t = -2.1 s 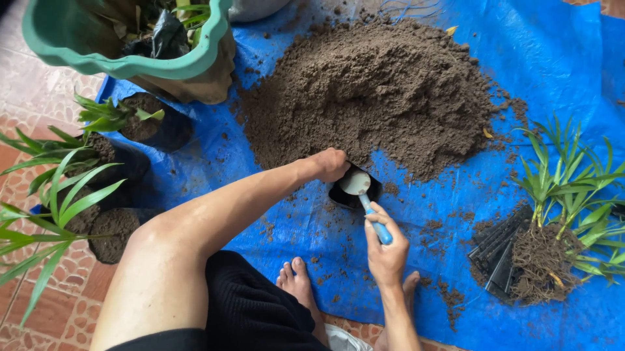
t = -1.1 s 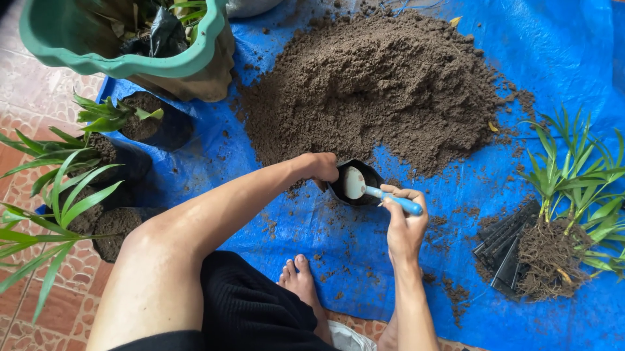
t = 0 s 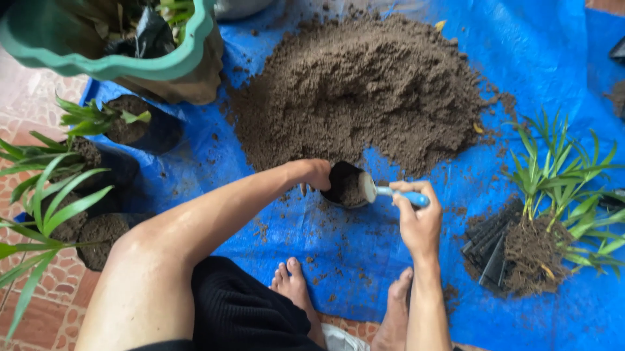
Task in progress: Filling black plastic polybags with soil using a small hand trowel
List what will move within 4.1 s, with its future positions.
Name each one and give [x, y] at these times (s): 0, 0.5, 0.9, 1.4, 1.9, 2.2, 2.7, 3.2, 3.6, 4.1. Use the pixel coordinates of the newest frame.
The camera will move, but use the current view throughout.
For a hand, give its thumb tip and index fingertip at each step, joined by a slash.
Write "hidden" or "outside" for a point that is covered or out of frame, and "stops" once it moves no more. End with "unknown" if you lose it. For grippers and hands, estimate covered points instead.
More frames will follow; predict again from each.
small trowel with blue handle: [388, 192] [377, 198] [368, 200] [374, 189] [376, 180] [390, 179] [387, 191] [376, 191] [373, 193] [369, 189]
left hand: [322, 189]/[318, 185] [325, 189]/[320, 186] [323, 191]/[319, 187] [334, 203]/[316, 206] [330, 219]/[313, 214] [332, 219]/[299, 204] [330, 196]/[308, 209] [325, 202]/[317, 214] [329, 205]/[318, 214] [321, 226]/[306, 211]
right hand: [397, 197]/[400, 193] [387, 200]/[389, 199] [374, 203]/[377, 202] [387, 190]/[386, 185] [384, 182]/[380, 174] [400, 183]/[400, 178] [400, 196]/[396, 191] [388, 197]/[385, 191] [384, 199]/[383, 195] [380, 191]/[375, 187]

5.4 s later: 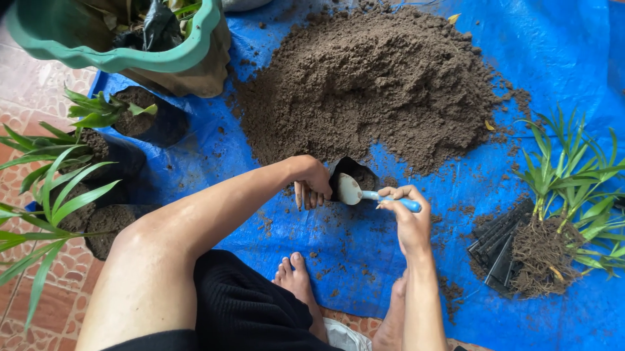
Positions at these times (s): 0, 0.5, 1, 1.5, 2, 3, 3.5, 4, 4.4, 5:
small trowel with blue handle: [372, 196] [380, 193] [382, 192] [380, 196] [369, 210] [366, 198] [363, 196] [361, 200] [372, 199] [361, 200]
left hand: [327, 198]/[318, 204] [329, 196]/[321, 203] [340, 183]/[325, 165] [353, 158]/[345, 164] [344, 162]/[339, 162] [344, 165]/[337, 166] [334, 171]/[325, 174] [335, 172]/[324, 177] [330, 171]/[321, 177] [330, 170]/[322, 178]
right hand: [385, 202]/[396, 200] [392, 200]/[397, 199] [391, 200]/[388, 193] [390, 205]/[388, 199] [371, 222]/[367, 214] [360, 212]/[361, 202] [359, 211]/[356, 202] [360, 218]/[353, 209] [377, 219]/[368, 216] [369, 221]/[360, 221]

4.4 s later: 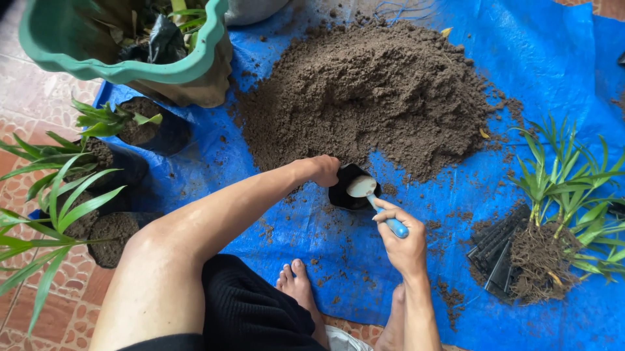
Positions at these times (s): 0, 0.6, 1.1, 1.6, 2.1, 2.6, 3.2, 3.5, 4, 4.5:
small trowel with blue handle: [374, 202] [363, 203] [378, 205] [379, 175] [367, 175] [371, 180] [357, 181] [349, 177] [364, 178] [373, 178]
left hand: [332, 174]/[322, 181] [331, 173]/[324, 181] [331, 176]/[324, 182] [334, 177]/[322, 181] [335, 183]/[319, 186] [322, 189]/[321, 189] [331, 196]/[324, 209] [328, 199]/[322, 211] stops
right hand: [379, 221]/[370, 219] [371, 224]/[362, 223] [388, 226]/[380, 225] [385, 175]/[396, 165] [372, 166]/[369, 163] [376, 174]/[368, 172] [375, 177]/[362, 183] [367, 181]/[358, 190] [373, 178]/[362, 177] [384, 170]/[383, 159]

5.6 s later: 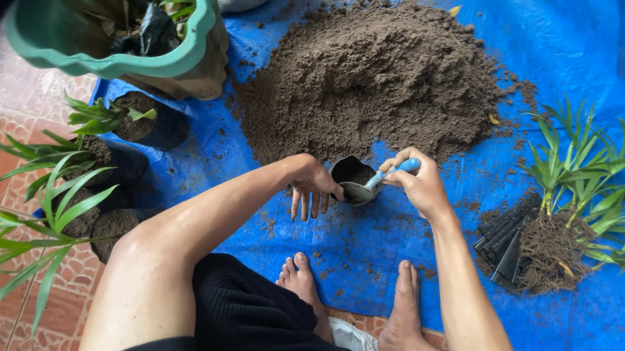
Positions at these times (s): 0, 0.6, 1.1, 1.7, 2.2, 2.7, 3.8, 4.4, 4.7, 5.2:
small trowel with blue handle: [378, 178] [384, 182] [380, 180] [385, 183] [379, 192] [378, 192] [384, 185] [367, 177] [366, 179] [363, 181]
left hand: [347, 201]/[322, 211] [333, 200]/[322, 214] [343, 213]/[319, 217] [339, 189]/[317, 200] [338, 202]/[326, 188] [322, 206]/[320, 186] [318, 199]/[318, 186] [311, 185]/[312, 179] [316, 199]/[322, 175] [319, 196]/[322, 176]
right hand: [388, 174]/[393, 167] [396, 177]/[405, 168] [394, 175]/[402, 168] [402, 184]/[412, 178] [395, 192]/[406, 189] [391, 193]/[405, 190] [399, 181]/[408, 176] [372, 176]/[373, 166] [368, 178]/[362, 171] [364, 182]/[356, 178]

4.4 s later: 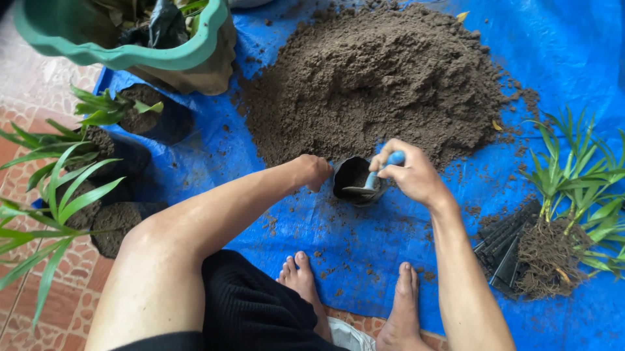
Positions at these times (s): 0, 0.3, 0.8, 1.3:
left hand: [313, 184]/[314, 177] [318, 197]/[323, 174] stops
right hand: [378, 175]/[379, 165] [374, 177]/[368, 170] [370, 182]/[362, 177] [379, 173]/[371, 167]

